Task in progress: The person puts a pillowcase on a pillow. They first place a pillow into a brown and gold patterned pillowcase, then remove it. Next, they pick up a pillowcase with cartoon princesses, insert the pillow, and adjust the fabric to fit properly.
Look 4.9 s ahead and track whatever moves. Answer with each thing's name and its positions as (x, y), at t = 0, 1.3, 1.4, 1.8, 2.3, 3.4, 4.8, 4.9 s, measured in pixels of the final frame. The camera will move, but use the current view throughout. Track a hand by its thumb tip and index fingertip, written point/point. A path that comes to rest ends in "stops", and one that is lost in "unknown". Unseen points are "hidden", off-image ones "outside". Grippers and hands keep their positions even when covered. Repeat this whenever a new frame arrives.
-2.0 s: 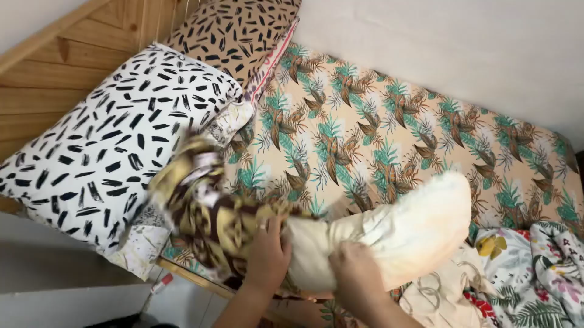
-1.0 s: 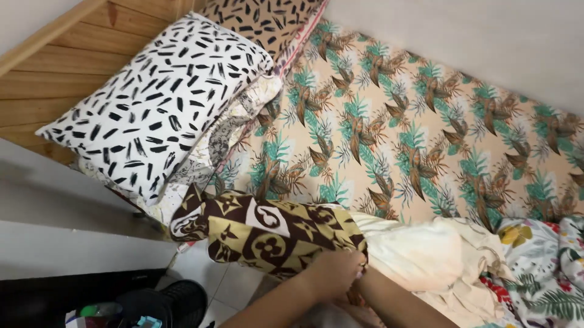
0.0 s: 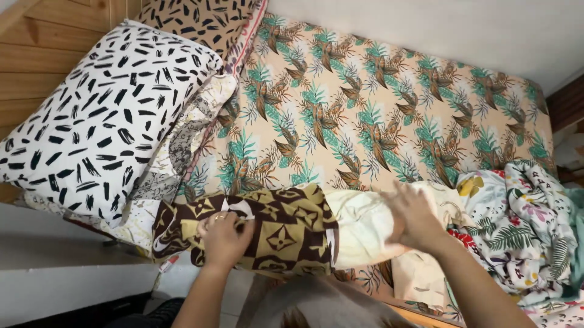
bare cream pillow: (365, 228) (369, 181) (355, 167) (324, 162) (298, 172) (319, 53) (342, 62) (348, 55)
brown and gold patterned pillowcase: (255, 230) (243, 172) (235, 171) (254, 197) (229, 199) (309, 188) (310, 181) (310, 175)
left hand: (253, 222)/(240, 219) (295, 165)/(294, 157) (272, 153)/(269, 146) (230, 153)/(227, 145) (206, 147)/(208, 142) (219, 94)/(217, 73) (182, 69)/(184, 52) (208, 93)/(205, 70)
right hand: (384, 233)/(384, 206) (288, 214)/(283, 205) (296, 245)/(288, 239) (356, 183)/(347, 187) (351, 172)/(342, 175) (433, 108)/(426, 121) (463, 87)/(450, 99) (446, 94)/(435, 102)

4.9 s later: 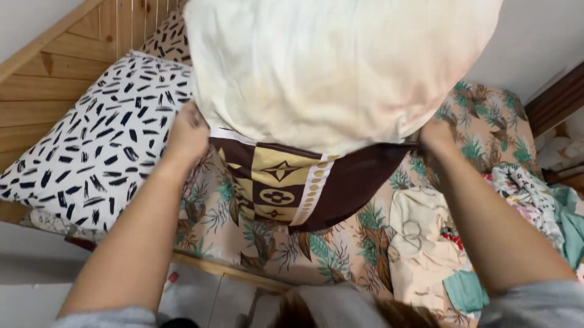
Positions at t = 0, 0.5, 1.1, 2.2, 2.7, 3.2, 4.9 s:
bare cream pillow: (333, 73) (337, 92) (336, 109) (319, 147) (332, 104) (347, 96) hidden
brown and gold patterned pillowcase: (306, 182) (299, 181) (297, 181) (301, 208) (301, 184) (297, 164) (285, 170)
left hand: (211, 110)/(208, 90) (183, 69)/(178, 64) (198, 81)/(199, 79) (223, 164)/(229, 161) (197, 93)/(206, 96) (153, 42)/(153, 34) (195, 154)/(186, 158)
right hand: (425, 103)/(416, 112) (432, 86)/(430, 95) (422, 88)/(409, 87) (402, 158)/(393, 157) (423, 92)/(424, 82) (469, 64)/(452, 74) (382, 243)/(381, 245)

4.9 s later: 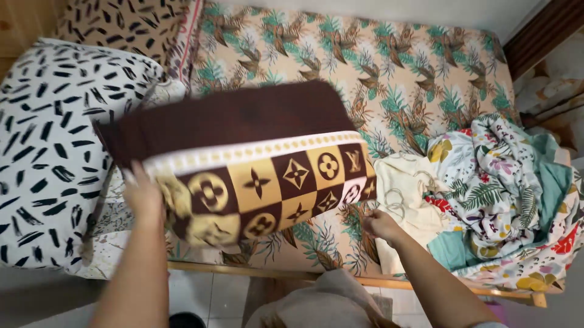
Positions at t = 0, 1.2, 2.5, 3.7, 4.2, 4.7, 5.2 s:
brown and gold patterned pillowcase: (251, 162) (262, 167) (255, 194) (174, 4) outside outside outside
left hand: (138, 168)/(131, 172) (199, 287)/(187, 301) (227, 258)/(220, 264) (115, 109)/(129, 104) (26, 11)/(32, 10) (70, 36)/(73, 44) (64, 47)/(72, 56)
right hand: (364, 220)/(363, 220) (285, 199)/(285, 182) (315, 216)/(319, 218) outside outside (146, 45)/(154, 39) (145, 62)/(152, 60)

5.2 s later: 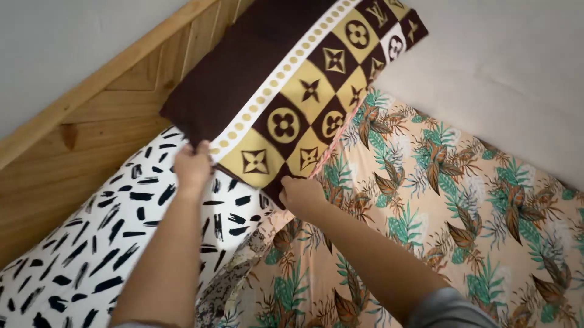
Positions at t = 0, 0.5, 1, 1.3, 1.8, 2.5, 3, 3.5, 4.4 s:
brown and gold patterned pillowcase: (292, 87) (275, 87) (260, 71) stops
left hand: (209, 142)/(211, 150) (180, 145)/(179, 156) (155, 211)/(168, 215) outside/(21, 305) unknown
right hand: (280, 190)/(288, 188) (282, 203)/(290, 207) (259, 248)/(269, 240) (184, 246)/(186, 217) outside unknown

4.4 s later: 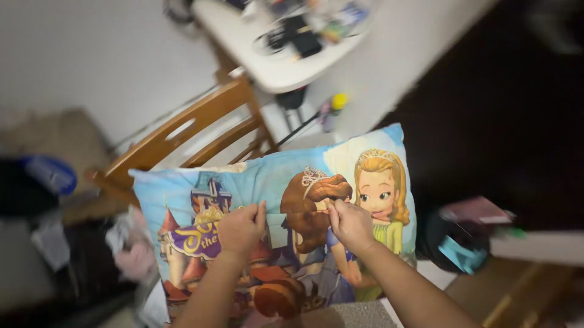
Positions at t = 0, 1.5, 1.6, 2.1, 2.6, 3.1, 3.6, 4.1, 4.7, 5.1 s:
cartoon princess pillow: (283, 228) outside outside outside outside stops
left hand: (265, 205)/(256, 218) outside outside outside outside unknown
right hand: (332, 206)/(338, 213) outside outside outside outside unknown

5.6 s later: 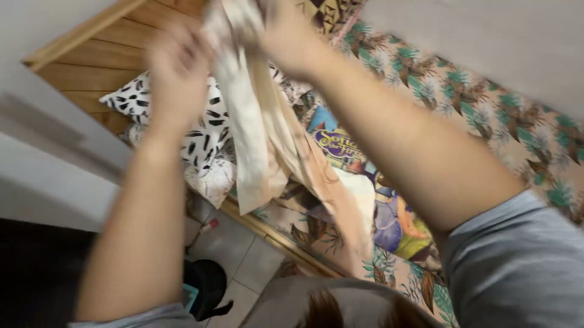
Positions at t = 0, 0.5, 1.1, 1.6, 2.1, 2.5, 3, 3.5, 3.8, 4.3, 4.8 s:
cartoon princess pillow: (379, 196) (379, 196) (379, 196) (379, 196) (380, 191) (421, 155) (556, 204) (523, 233) (499, 217) (404, 258) (421, 238)
cream pillowcase with ring pattern: (278, 137) (262, 95) (311, 136) (291, 95) (301, 88) (317, 71) (407, 137) (310, 119) (326, 118) (349, 163) (337, 184)
left hand: (210, 48)/(211, 53) (169, 66)/(169, 51) (245, 124)/(256, 117) (216, 59)/(224, 69) (220, 46)/(220, 48) (240, 9)/(232, 2) (307, 3)/outside (271, 6)/outside (304, 30)/(303, 21) (323, 152)/(324, 148) (363, 247)/(370, 228)
right hand: (246, 69)/(257, 30) (349, 36)/(351, 32) (410, 94)/(404, 95) (359, 185)/(362, 161) (341, 207)/(342, 195) (430, 162)/(435, 154) (576, 202)/(575, 193) (572, 248)/(574, 237) (546, 239)/(536, 222) (429, 249)/(416, 232) (414, 208)/(414, 195)

